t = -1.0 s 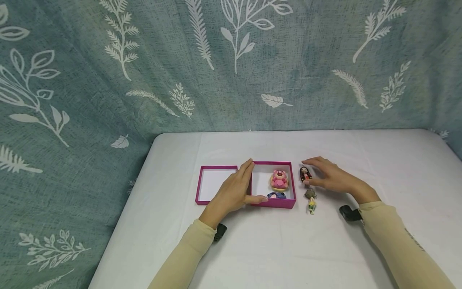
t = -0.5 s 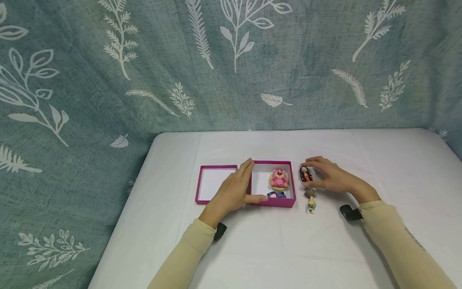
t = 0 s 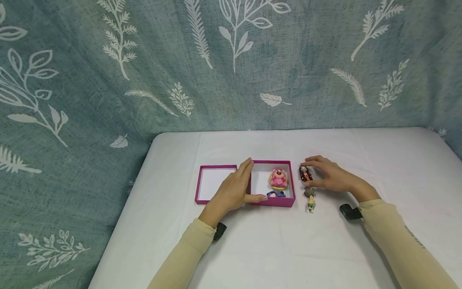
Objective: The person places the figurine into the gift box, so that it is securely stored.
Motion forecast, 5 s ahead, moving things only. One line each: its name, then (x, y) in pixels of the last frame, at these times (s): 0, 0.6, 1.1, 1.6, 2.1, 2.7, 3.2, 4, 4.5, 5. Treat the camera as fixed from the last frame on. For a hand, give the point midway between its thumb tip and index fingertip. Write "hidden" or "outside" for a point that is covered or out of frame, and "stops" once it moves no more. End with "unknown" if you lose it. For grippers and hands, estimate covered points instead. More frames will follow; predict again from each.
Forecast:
black-haired girl figurine: (305, 173) (306, 174) (306, 171) (304, 168) (291, 169) (275, 177) (271, 179) (263, 175) (262, 177) (263, 178)
right hand: (305, 174) (305, 174) (306, 172) (304, 169) (293, 169) (278, 178) (274, 180) (264, 175) (264, 178) (264, 179)

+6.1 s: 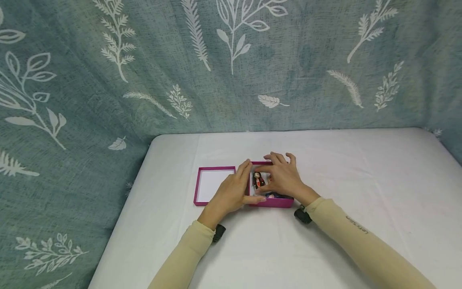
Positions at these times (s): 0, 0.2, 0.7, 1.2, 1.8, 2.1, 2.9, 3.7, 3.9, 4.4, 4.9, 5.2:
right hand: (261, 180) (261, 180) (261, 180) (262, 180) (261, 180) (262, 181) (262, 181) (261, 181) (262, 180) (276, 178) (299, 181) (307, 190)

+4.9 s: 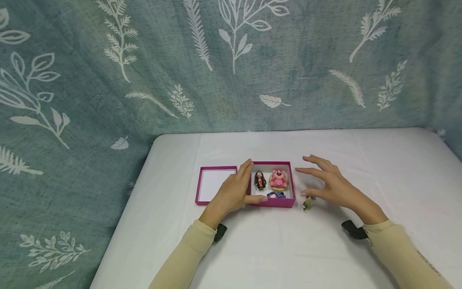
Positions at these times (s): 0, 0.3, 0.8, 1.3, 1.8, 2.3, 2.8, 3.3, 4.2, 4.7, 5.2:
brown-haired figurine in yellow and green: (308, 201) (308, 201) (308, 201) (308, 199) (309, 199) (307, 197) (309, 195) (310, 193) (307, 181) (298, 179) (291, 179)
right hand: (301, 181) (308, 190) (310, 196) (310, 194) (312, 193) (307, 196) (306, 197) (308, 195) (304, 183) (296, 181) (291, 181)

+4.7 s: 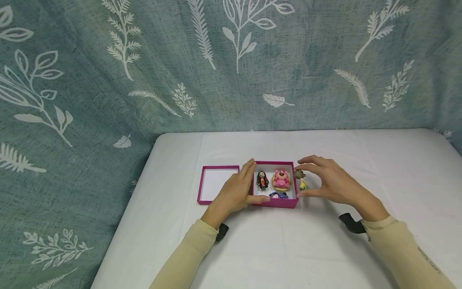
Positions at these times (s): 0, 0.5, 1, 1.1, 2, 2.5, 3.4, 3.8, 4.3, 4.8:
brown-haired figurine in yellow and green: (301, 180) (294, 180) (279, 179) (275, 180) (267, 184) (266, 184) (265, 188) stops
right hand: (300, 182) (294, 181) (281, 180) (277, 182) (269, 186) (268, 186) stops

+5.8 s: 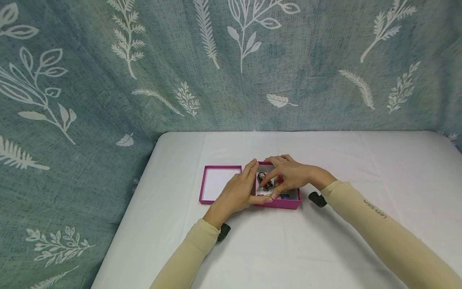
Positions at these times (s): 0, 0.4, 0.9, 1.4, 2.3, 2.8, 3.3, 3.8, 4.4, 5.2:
magenta gift box lid with white lining: (221, 185) (221, 185) (221, 185) (221, 185) (221, 185) (221, 185) (222, 185) (222, 186) (221, 186) (233, 172)
left hand: (268, 179) (268, 179) (268, 178) (267, 178) (242, 171) (222, 179) (219, 182) (219, 182) (218, 182) (228, 168)
right hand: (271, 192) (269, 188) (278, 180) (276, 182) (266, 179) (247, 190) (245, 194) (244, 193) (243, 192) (256, 181)

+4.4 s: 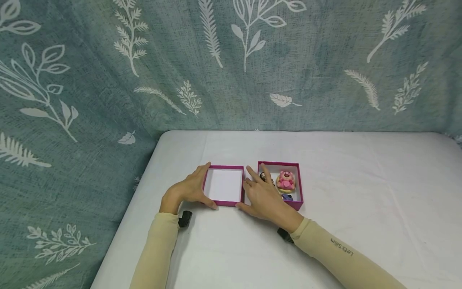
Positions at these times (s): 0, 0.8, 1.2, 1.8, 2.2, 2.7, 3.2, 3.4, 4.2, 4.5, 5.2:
magenta gift box lid with white lining: (223, 185) (235, 172) (252, 171) (264, 170) (270, 167) (273, 165) (273, 159) (272, 157) (275, 151) (276, 150) (281, 162)
left hand: (220, 181) (230, 168) (244, 169) (255, 171) (259, 173) (260, 171) (258, 169) (257, 168) (259, 168) (260, 171) (261, 174)
right hand: (245, 192) (259, 182) (275, 181) (290, 175) (293, 173) (296, 172) (298, 169) (298, 167) (301, 162) stops

